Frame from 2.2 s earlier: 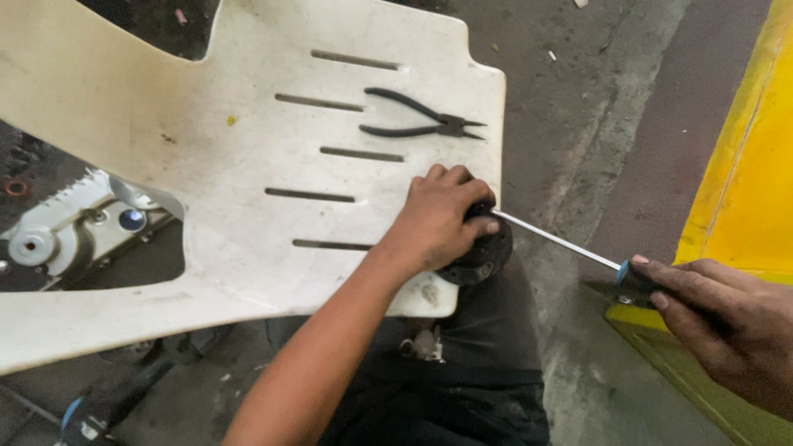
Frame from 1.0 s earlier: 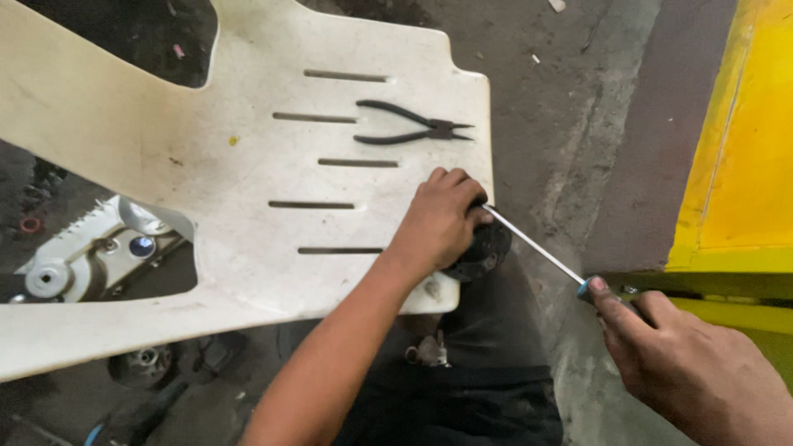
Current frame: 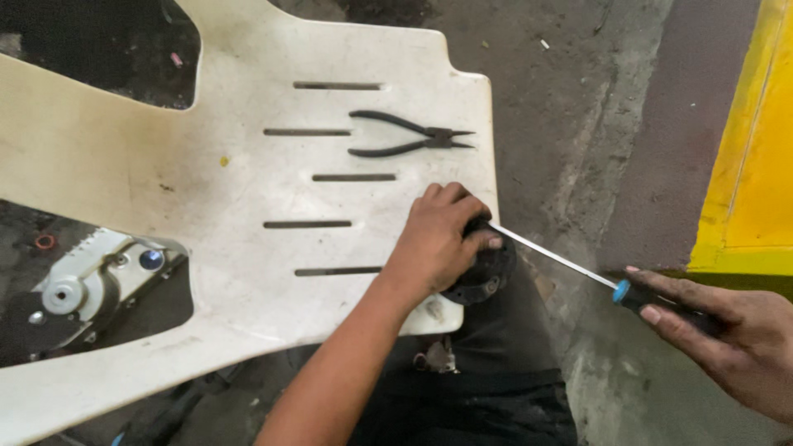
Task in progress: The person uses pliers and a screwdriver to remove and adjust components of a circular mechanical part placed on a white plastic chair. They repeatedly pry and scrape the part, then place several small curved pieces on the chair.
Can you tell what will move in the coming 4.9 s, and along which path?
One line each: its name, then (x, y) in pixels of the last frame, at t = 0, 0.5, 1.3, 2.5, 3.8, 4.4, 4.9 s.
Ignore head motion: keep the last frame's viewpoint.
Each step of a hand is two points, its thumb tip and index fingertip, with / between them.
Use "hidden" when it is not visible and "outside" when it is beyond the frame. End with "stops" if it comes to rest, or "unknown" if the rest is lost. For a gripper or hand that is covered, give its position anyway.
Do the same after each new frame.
screwdriver with black and blue handle: (607, 284) (594, 287) (507, 278) (501, 265) (480, 285) (509, 217) hidden
round black clutch assembly: (473, 263) (468, 264) (435, 273) (412, 270) (420, 265) (422, 258) (434, 274)
left hand: (496, 242)/(484, 219) (494, 243)/(483, 218) (456, 247)/(452, 229) (443, 240)/(431, 231) (447, 228)/(431, 216) (449, 227)/(439, 213) (448, 245)/(450, 225)
right hand: (648, 319)/(637, 288) (638, 344)/(628, 290) (518, 304)/(514, 271) (516, 285)/(503, 262) (487, 312)/(483, 284) (511, 232)/(506, 211) (435, 149)/(438, 99)

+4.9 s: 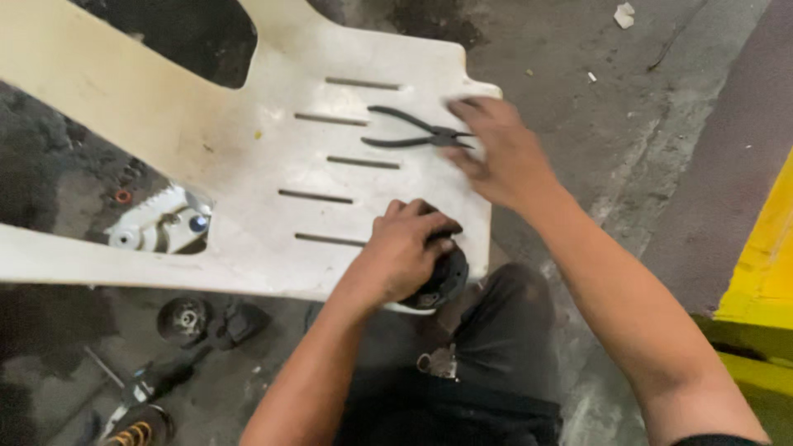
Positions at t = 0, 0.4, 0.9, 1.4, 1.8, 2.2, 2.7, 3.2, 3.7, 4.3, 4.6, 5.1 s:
black circlip pliers: (421, 131) (472, 149) (535, 178) (498, 203) (487, 258) (480, 259) (558, 208) (562, 193) (444, 160) stops
round black clutch assembly: (430, 271) (449, 272) (452, 276) (459, 280) (454, 284) (457, 284) (446, 278) (432, 278) (432, 270) (440, 262) (439, 251) (429, 241)
left hand: (447, 246)/(454, 228) (477, 267)/(469, 227) (486, 271)/(478, 233) (502, 280)/(487, 245) (473, 262)/(483, 240) (476, 249)/(487, 231) (493, 251)/(471, 249) (470, 215)/(451, 231) (436, 180)/(434, 193) (412, 196)/(412, 180) (410, 200)/(405, 183) (397, 191)/(392, 171)
right hand: (448, 153)/(455, 106) (491, 104)/(483, 104) (594, 170)/(560, 180) (526, 219)/(514, 202) (465, 235)/(481, 240) (468, 230)/(483, 235) (559, 191)/(575, 210) (551, 168)/(563, 190) (450, 156)/(460, 128) (468, 238)/(485, 211) (466, 227)/(474, 197) (454, 204)/(462, 180)

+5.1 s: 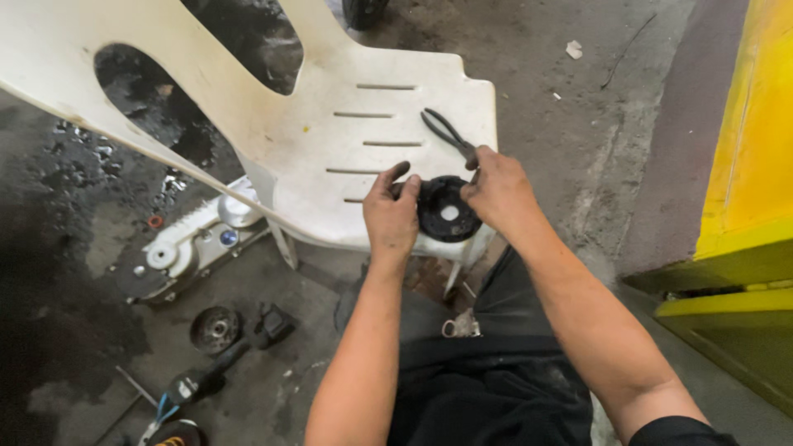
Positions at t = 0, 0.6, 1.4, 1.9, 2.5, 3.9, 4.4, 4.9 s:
left hand: (416, 174)/(409, 161) (418, 172)/(410, 160) (417, 175)/(409, 161) (412, 198)/(401, 182) (394, 233)/(383, 217) outside outside outside
right hand: (464, 183)/(469, 161) (475, 172)/(478, 147) (470, 189)/(476, 168) (495, 188)/(499, 169) (495, 207)/(471, 168) (228, 387)/(206, 365) (346, 331)/(341, 310) (372, 327)/(365, 305)

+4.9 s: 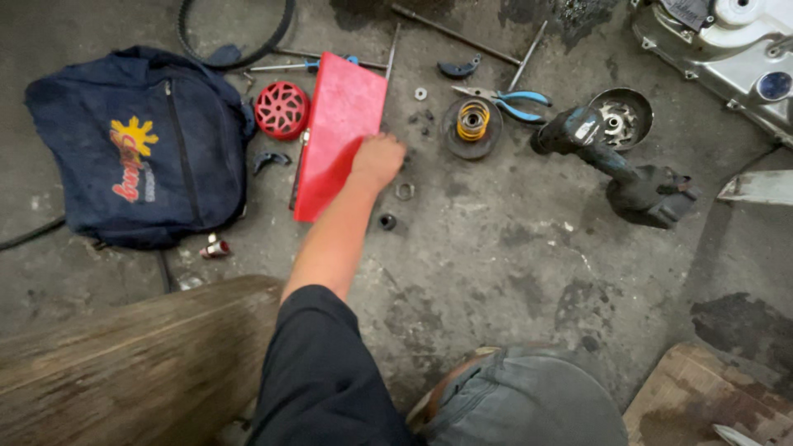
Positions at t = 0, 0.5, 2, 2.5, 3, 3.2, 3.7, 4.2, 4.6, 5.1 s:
curved blue clutch shoe: (271, 160) (271, 160) hidden hidden hidden hidden (249, 144) (496, 225) outside outside
curved blue clutch shoe: (458, 69) (458, 69) (465, 68) (454, 82) (566, 289) (613, 290) (643, 333) (784, 342) outside outside
left hand: (405, 145)/(404, 144) (397, 140)/(405, 132) (464, 52)/(474, 44) (467, 83)/(449, 76) (395, 125)/(389, 135) (252, 104)/(236, 103) (257, 151)/(229, 135) (459, 70)/(450, 25) outside outside
right hand: (686, 353)/(700, 328) (682, 360)/(698, 334) (671, 328)/(694, 307) (673, 318)/(690, 315) (568, 249)/(555, 251) (615, 249)/(602, 250) (614, 320)/(613, 328) (711, 345)/(706, 347) outside outside

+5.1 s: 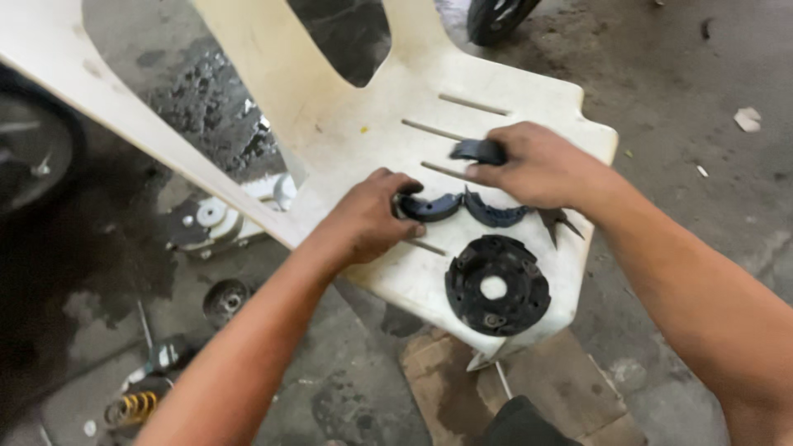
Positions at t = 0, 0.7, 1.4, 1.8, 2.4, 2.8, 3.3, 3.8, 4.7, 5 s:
round black clutch assembly: (496, 286) (496, 286) (481, 293) stops
curved blue clutch shoe: (478, 151) (486, 185) stops
left hand: (419, 232)/(415, 191) (474, 307)/(453, 247) (456, 357)/(454, 298) (457, 357)/(450, 303) (459, 363)/(444, 294) (463, 372)/(426, 262) (457, 357)/(435, 258) (456, 362)/(437, 264) (468, 359)/(466, 301) (471, 351)/(469, 309)
right hand: (472, 176)/(498, 169) (564, 285)/(558, 250) (519, 383)/(523, 347) (513, 381)/(518, 351) (515, 378)/(523, 345) (524, 379)/(524, 305) (507, 239)/(496, 223) (505, 269)/(502, 239) (535, 364)/(506, 324) (536, 362)/(508, 333)

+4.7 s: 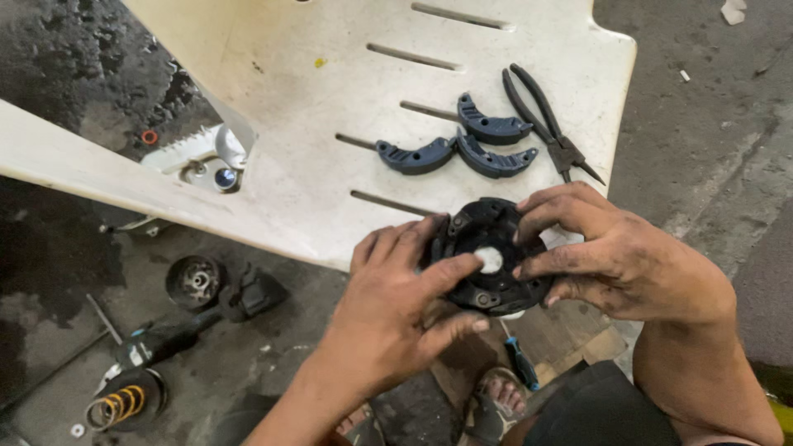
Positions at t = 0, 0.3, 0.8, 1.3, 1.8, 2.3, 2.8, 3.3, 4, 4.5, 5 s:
screwdriver with black and blue handle: (512, 342) (512, 342) (512, 342) (512, 342) (551, 330) (632, 312) (610, 312) (614, 325) (629, 358) (672, 405) (598, 326)
round black clutch assembly: (489, 258) (486, 258) (484, 251) (484, 248) (478, 228) (473, 212) (471, 213) (469, 215) (470, 233) (468, 226) (453, 219)
left hand: (480, 324)/(472, 263) (482, 314)/(476, 271) (482, 314)/(467, 261) (479, 320)/(459, 246) (476, 297)/(462, 249) (489, 278)/(477, 233) (487, 277)/(475, 235) (488, 280)/(475, 241) (445, 313)/(465, 229) (446, 291)/(444, 242) (405, 252)/(428, 223)
right hand: (547, 317)/(515, 280) (543, 310)/(515, 286) (539, 299)/(524, 280) (610, 290)/(621, 267) (538, 333)/(546, 309) (658, 363)/(652, 321) (647, 365)/(621, 321) (642, 380)/(620, 337) (661, 412)/(640, 358) outside/(674, 397) (644, 381)/(594, 302)

